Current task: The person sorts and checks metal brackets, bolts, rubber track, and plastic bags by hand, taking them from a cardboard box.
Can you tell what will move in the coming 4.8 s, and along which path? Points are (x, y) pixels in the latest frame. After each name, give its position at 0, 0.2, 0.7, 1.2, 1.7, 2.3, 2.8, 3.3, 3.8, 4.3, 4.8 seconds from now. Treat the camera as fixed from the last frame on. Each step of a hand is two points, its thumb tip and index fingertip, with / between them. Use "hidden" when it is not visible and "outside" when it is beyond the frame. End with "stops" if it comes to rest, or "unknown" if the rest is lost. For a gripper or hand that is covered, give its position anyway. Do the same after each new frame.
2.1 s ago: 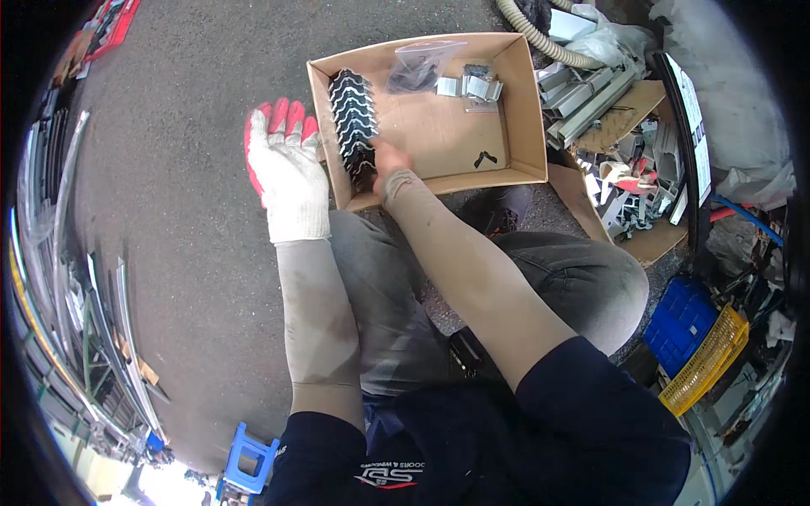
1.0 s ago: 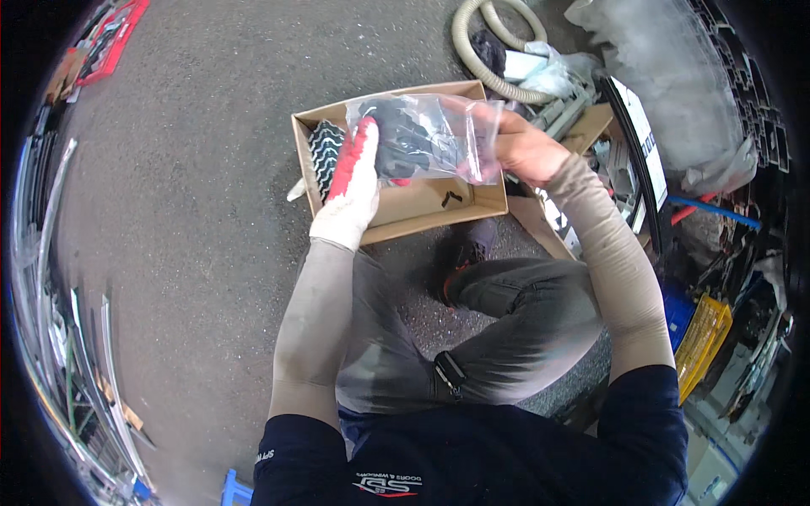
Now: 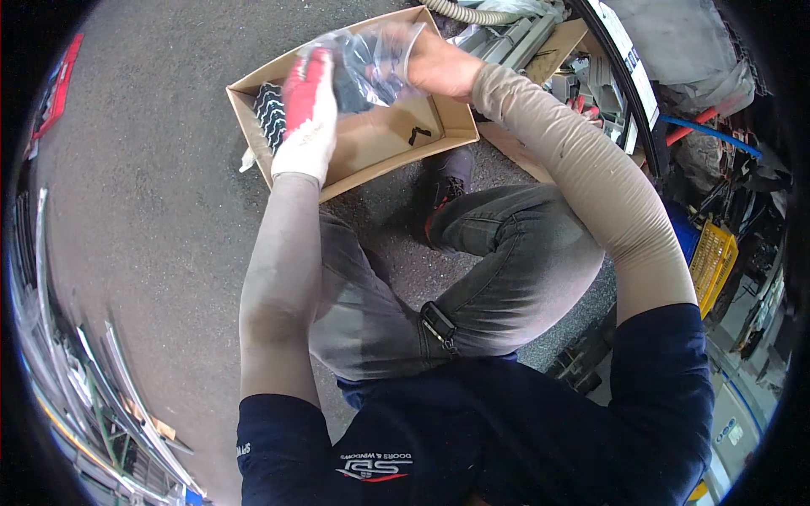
clear zip bag of black gaskets: (363, 70) (371, 70) (386, 83) (335, 77) (377, 69) (358, 73) (311, 74) stops
aluminium corner bracket: (364, 76) (364, 76) (364, 76) (364, 76) (364, 76) (364, 76) (364, 76) (379, 72) (397, 69) (359, 38) (359, 36)
black L-shaped gasket: hidden hidden hidden hidden (303, 88) (303, 88) (303, 88) (327, 65) (370, 29) outside (369, 12)
handful of black gaskets: hidden hidden hidden (414, 115) (416, 132) stops
left hand: (326, 50)/(327, 53) (339, 52)/(336, 50) (367, 80)/(374, 75) (319, 78)/(322, 74) (346, 84)/(356, 90) (340, 106)/(340, 101) (320, 121)/(312, 120) (412, 61)/(407, 45) (394, 79)/(386, 64) (349, 53)/(361, 26) (322, 39)/(361, 30)
right hand: (362, 74)/(361, 60) (366, 80)/(360, 62) (404, 74)/(396, 65) (417, 117)/(414, 109) (392, 80)/(393, 66) (377, 62)/(373, 50) (375, 123)/(368, 110) (392, 114)/(382, 101) (433, 89)/(419, 88) outside (385, 26)/outside

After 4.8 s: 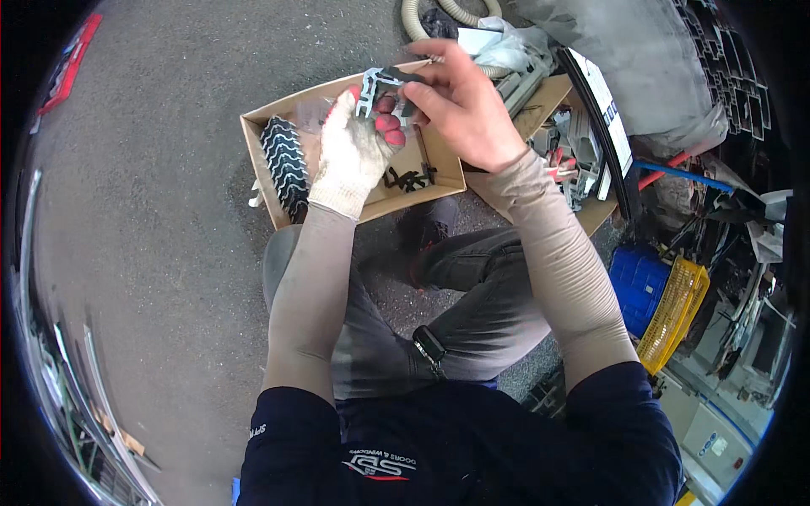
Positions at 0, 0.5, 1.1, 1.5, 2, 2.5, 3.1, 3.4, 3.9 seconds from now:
aluminium corner bracket: (376, 89) (386, 103) (389, 91) (380, 84) (372, 81) stops
black L-shaped gasket: (399, 77) (395, 102) (398, 107) (384, 89) (377, 85) (373, 86) (382, 86) (377, 89) (375, 88)
left hand: (348, 89)/(383, 87) (369, 94)/(388, 89) (381, 101)/(394, 96) (362, 94)/(384, 87) (357, 94)/(374, 86) (344, 89)/(373, 81) (354, 87)/(382, 81) (349, 89)/(383, 77) (358, 97)/(378, 76)
right hand: (411, 93)/(412, 63) (411, 95)/(404, 87) (400, 96)/(405, 81) (401, 98)/(403, 80) (397, 97)/(397, 77) (396, 95)/(398, 75) (400, 93)/(401, 77) (399, 97)/(399, 81) (390, 91)/(393, 82)

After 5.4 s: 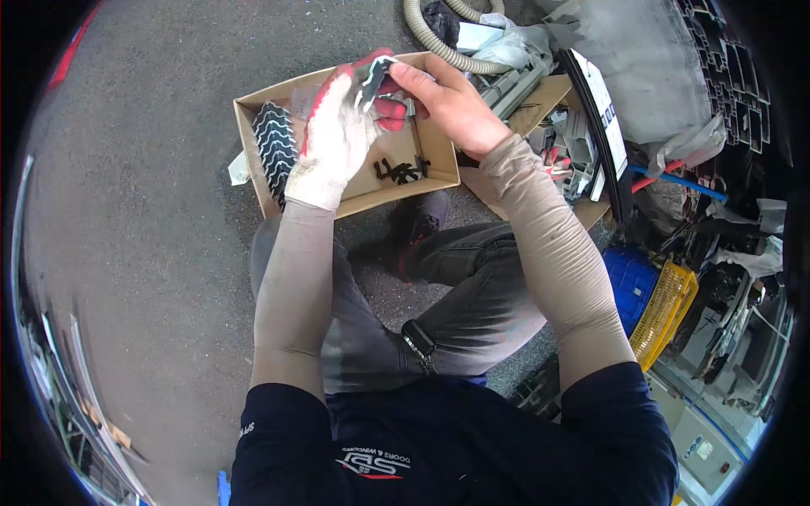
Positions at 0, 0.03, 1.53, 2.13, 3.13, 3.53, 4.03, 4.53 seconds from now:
aluminium corner bracket: (377, 73) (379, 73) (375, 75) (398, 72) (332, 88) (366, 83) (382, 73) (381, 66)
black L-shaped gasket: hidden hidden hidden hidden (393, 162) (385, 70) (383, 80) (382, 72)
left hand: (368, 78)/(383, 60) (366, 76)/(384, 60) (360, 79)/(378, 79) (362, 75)/(375, 74) (301, 78)/(329, 71) (337, 75)/(359, 61) (360, 75)/(378, 59) (369, 77)/(374, 57)
right hand: (393, 73)/(395, 79) (394, 72)/(396, 78) (392, 77)/(403, 91) (382, 91)/(412, 79) (408, 157)/(405, 151) (403, 93)/(407, 80) (393, 110)/(400, 98) (388, 104)/(394, 92)

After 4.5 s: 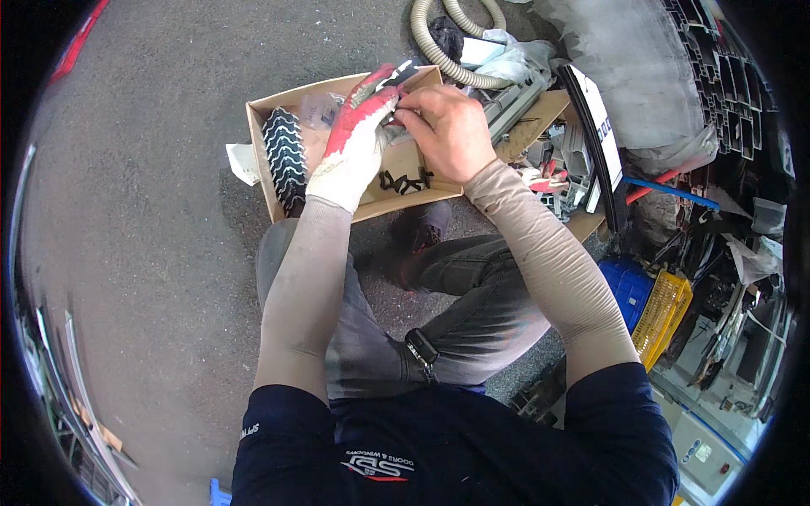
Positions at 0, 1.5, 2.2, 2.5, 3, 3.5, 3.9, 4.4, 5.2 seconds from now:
aluminium corner bracket: (397, 78) (403, 104) (408, 92) (412, 97) (407, 91) (397, 98) (323, 111) (306, 201) (297, 201)
black L-shaped gasket: (400, 83) (408, 100) (412, 88) (410, 88) (408, 88) hidden hidden hidden hidden
left hand: (387, 88)/(391, 69) (409, 116)/(406, 93) (405, 99)/(409, 92) (398, 101)/(404, 93) (399, 96)/(401, 95) (387, 89)/(396, 97) (290, 106)/(301, 101) (217, 153)/(219, 149) (218, 155)/(222, 148)
right hand: (405, 115)/(410, 104) (415, 95)/(415, 95) (415, 81)/(408, 87) (419, 84)/(414, 97) (412, 90)/(409, 97) (404, 97)/(417, 105) (324, 127)/(337, 103) (318, 203)/(320, 193) (316, 182)/(310, 187)

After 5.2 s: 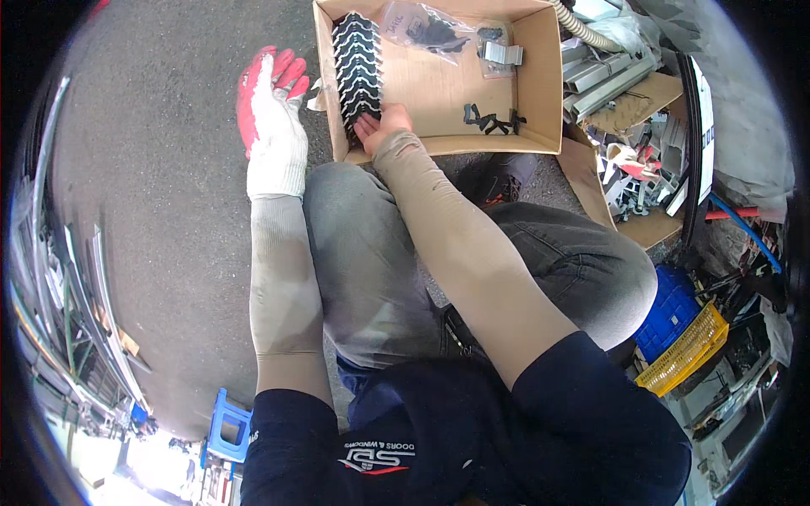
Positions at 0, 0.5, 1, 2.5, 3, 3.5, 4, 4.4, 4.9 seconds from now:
aluminium corner bracket: (502, 53) (502, 53) (502, 53) (502, 53) (498, 29) (563, 32) (558, 22) (543, 22) (540, 24)
black L-shaped gasket: hidden hidden hidden (533, 78) (592, 34) (569, 36) (553, 28) (548, 37) (540, 34)
left hand: (262, 59)/(271, 52) (324, 5)/(328, 7) (467, 105)/(475, 101) (507, 114)/(500, 105) (506, 65)/(503, 41) outside outside (512, 15)/outside (509, 13)/outside
right hand: (386, 102)/(378, 107) (563, 83)/(490, 100) unknown

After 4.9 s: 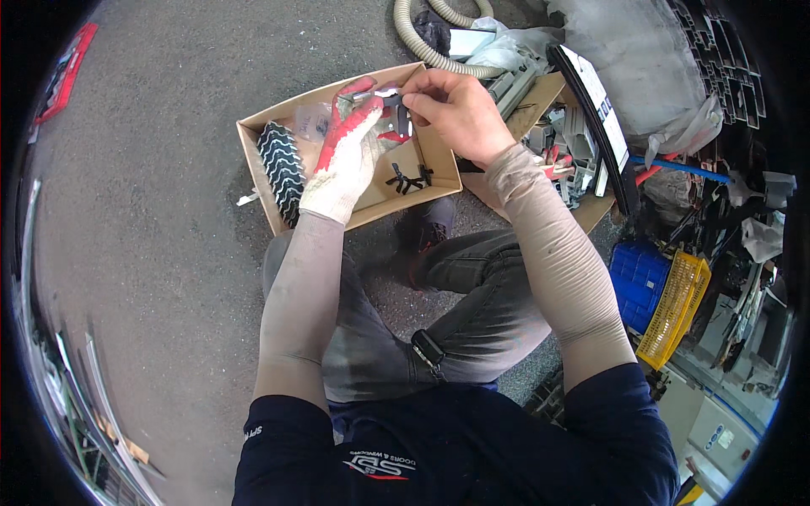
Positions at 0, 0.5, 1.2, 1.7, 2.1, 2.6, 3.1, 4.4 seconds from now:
aluminium corner bracket: (386, 108) (386, 111) (378, 101) (360, 103) (360, 104) (359, 105) (364, 98) (371, 96)
black L-shaped gasket: (399, 108) (397, 112) (382, 96) (367, 94) (363, 98) (361, 100) (372, 102) (369, 107)
left hand: (372, 102)/(373, 83) (372, 102)/(373, 86) (356, 95)/(363, 85) (334, 94)/(351, 88) (339, 95)/(356, 91) (342, 95)/(354, 88) (355, 99)/(353, 84) (350, 104)/(351, 84)
right hand: (411, 100)/(410, 99) (406, 100)/(409, 94) (385, 119)/(398, 90) (380, 120)/(381, 89) (374, 126)/(375, 92) (376, 120)/(380, 101) (375, 110)/(381, 91) (371, 122)/(370, 93)

